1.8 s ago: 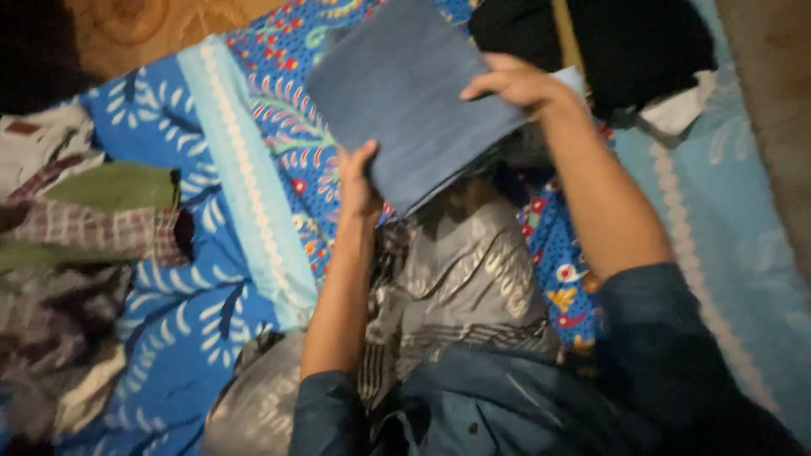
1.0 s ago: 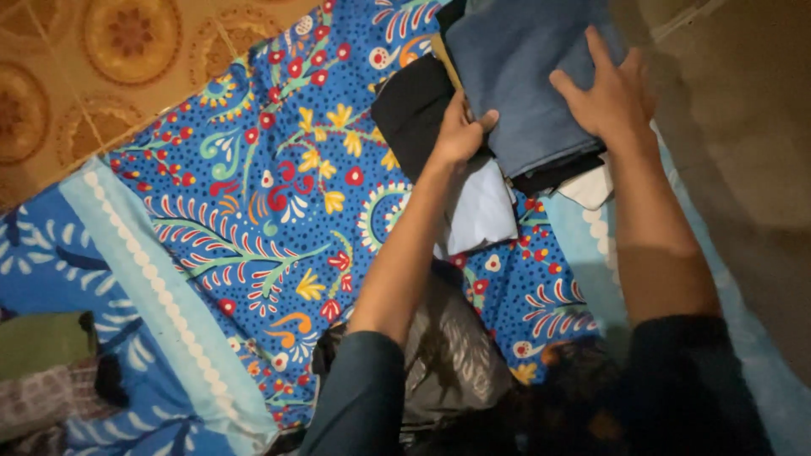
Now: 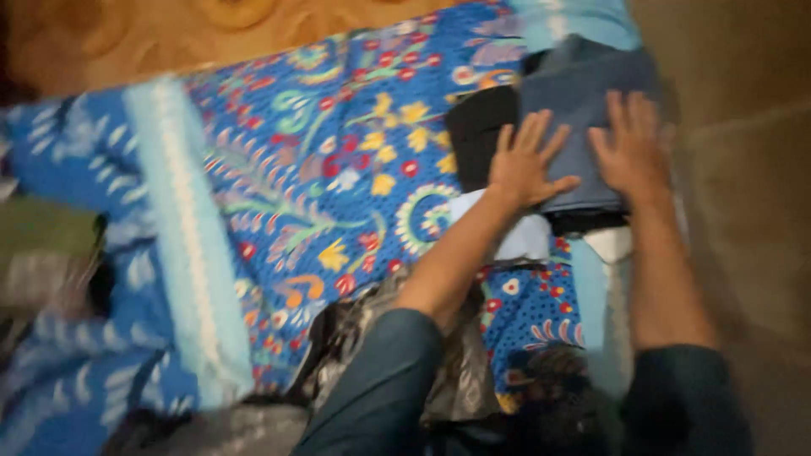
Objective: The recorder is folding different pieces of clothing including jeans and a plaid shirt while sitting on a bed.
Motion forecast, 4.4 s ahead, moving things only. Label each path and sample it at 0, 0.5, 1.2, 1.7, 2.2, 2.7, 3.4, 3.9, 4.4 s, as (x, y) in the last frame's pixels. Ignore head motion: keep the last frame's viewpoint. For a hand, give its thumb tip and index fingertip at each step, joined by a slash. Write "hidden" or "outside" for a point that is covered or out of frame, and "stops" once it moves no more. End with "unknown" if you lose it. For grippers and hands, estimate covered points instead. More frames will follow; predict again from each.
red and grey plaid shirt: (48, 281) (48, 281) (48, 281) (48, 281) outside (79, 306) (253, 277) (260, 284) (260, 294)
left hand: (579, 182)/(568, 124) (378, 222)/(351, 170) (78, 372)/(10, 362) outside outside (138, 363)/(133, 347) (341, 356)/(337, 339) (170, 358)/(149, 355) (137, 345)/(132, 344)

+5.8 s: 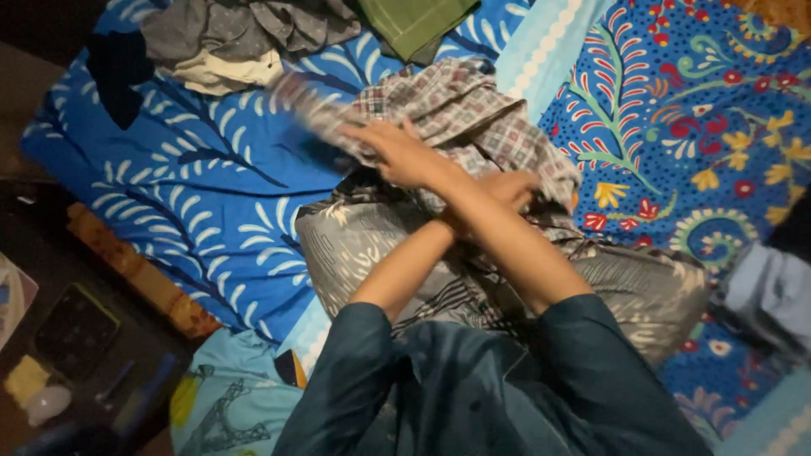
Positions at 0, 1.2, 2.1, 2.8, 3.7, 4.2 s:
red and grey plaid shirt: (456, 127) (324, 163) (462, 125) (374, 129) (441, 140) (460, 134)
left hand: (528, 201)/(537, 182) (277, 150)/(243, 123) (393, 23)/(387, 32) (416, 220)/(395, 191) (635, 146)/(629, 153) (666, 171)/(661, 167)
right hand: (392, 157)/(364, 128) (389, 174)/(402, 159) unknown

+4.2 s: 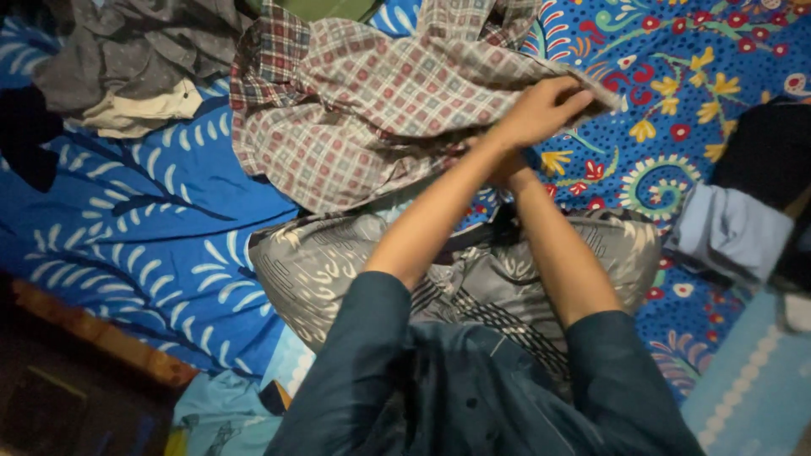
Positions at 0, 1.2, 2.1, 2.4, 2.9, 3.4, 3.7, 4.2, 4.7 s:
red and grey plaid shirt: (387, 101) (470, 90) (486, 89) (449, 90) (359, 59) (372, 62) (386, 72) (391, 112) (398, 108)
left hand: (585, 94)/(582, 92) (503, 131)/(496, 108) (394, 94)/(386, 104) (351, 72)/(340, 76) (225, 61)/(185, 51) (340, 129)/(342, 115) (331, 158)/(340, 141) (328, 195)/(314, 188) (342, 48)/(343, 11)
right hand: (474, 135)/(477, 126) (616, 64)/(614, 50) (539, 103)/(555, 101) (511, 91)/(534, 90) (483, 95)/(493, 56) (531, 78)/(539, 74) (564, 112)/(565, 114) (526, 176)/(530, 175) (518, 59)/(526, 46)

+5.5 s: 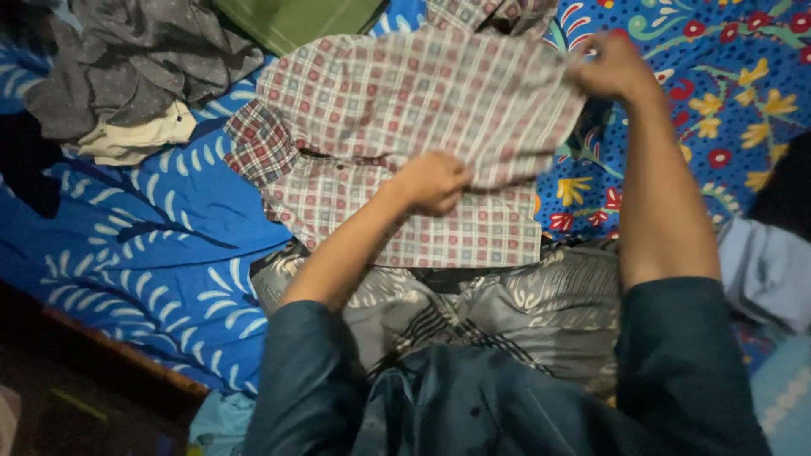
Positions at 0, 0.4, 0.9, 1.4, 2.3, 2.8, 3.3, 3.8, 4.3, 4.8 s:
red and grey plaid shirt: (405, 146) (416, 162) (414, 165) (406, 159) (393, 148) (488, 124) (477, 124) (479, 126) (459, 126) (456, 120)
left hand: (455, 188)/(463, 173) (378, 41)/(375, 29) outside unknown
right hand: (573, 62)/(582, 52) (540, 40)/(566, 27) outside (551, 63)/(571, 41) (530, 52)/(541, 32) (682, 11)/outside (622, 112)/(647, 114) (629, 135)/(647, 139) (616, 143)/(634, 140) (589, 170)/(606, 182)

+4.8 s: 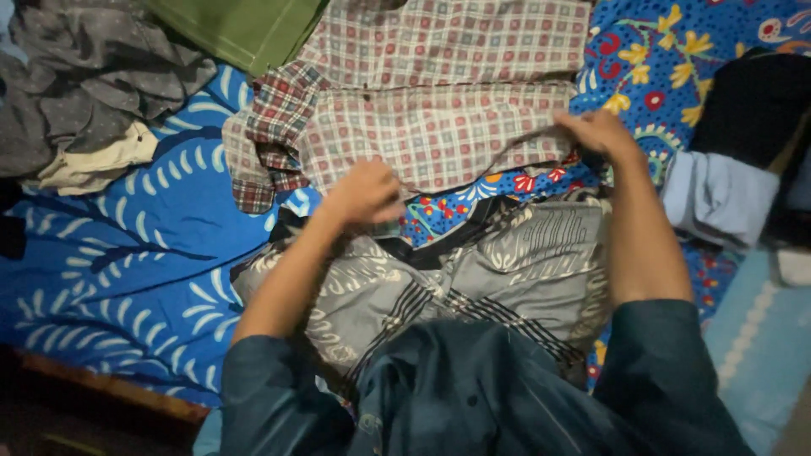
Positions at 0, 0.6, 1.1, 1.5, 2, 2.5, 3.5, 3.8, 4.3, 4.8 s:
red and grey plaid shirt: (424, 86) (431, 73) (435, 66) (441, 74) (435, 83) (447, 83) (427, 104) (420, 98) (415, 82) (418, 95)
left hand: (399, 210)/(393, 187) (358, 157)/(363, 143) (361, 158)/(362, 147) (363, 159)/(364, 150) (374, 182)/(376, 153) (341, 164)/(348, 140) (345, 158)/(341, 147) (315, 122)/(310, 97) (298, 17)/(277, 12) outside
right hand: (558, 120)/(576, 131) (523, 133)/(542, 104) (551, 97)/(556, 112) (563, 124)/(583, 104) (534, 171)/(535, 163) (602, 150)/(584, 129) (524, 130)/(526, 125) (510, 107)/(520, 89) (572, 18)/(579, 22) outside

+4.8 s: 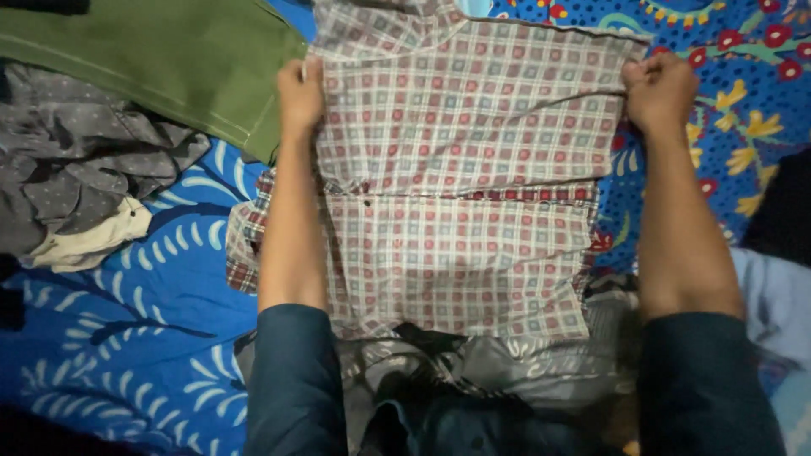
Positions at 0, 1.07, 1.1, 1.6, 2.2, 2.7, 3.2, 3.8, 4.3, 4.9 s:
red and grey plaid shirt: (450, 184) (457, 177) (458, 177) (453, 180) (458, 181) (470, 185) (449, 186) (413, 213) (423, 202) (419, 197)
left hand: (318, 58)/(315, 74) (507, 200)/(509, 190) (516, 201)/(518, 193) (554, 200)/(551, 184) (579, 187)/(572, 180) (447, 224)/(444, 221) (400, 241)/(387, 205) (240, 239)/(237, 238) (268, 268)/(237, 243) (331, 259)/(291, 214)
right hand: (629, 71)/(641, 72) (598, 184)/(592, 176) (596, 185)/(590, 176) (587, 185)/(588, 179) (584, 189)/(588, 181) (557, 223)/(563, 209) (563, 268)/(561, 254) (428, 291)/(417, 263) (377, 245)/(371, 235) (403, 217)/(405, 214)

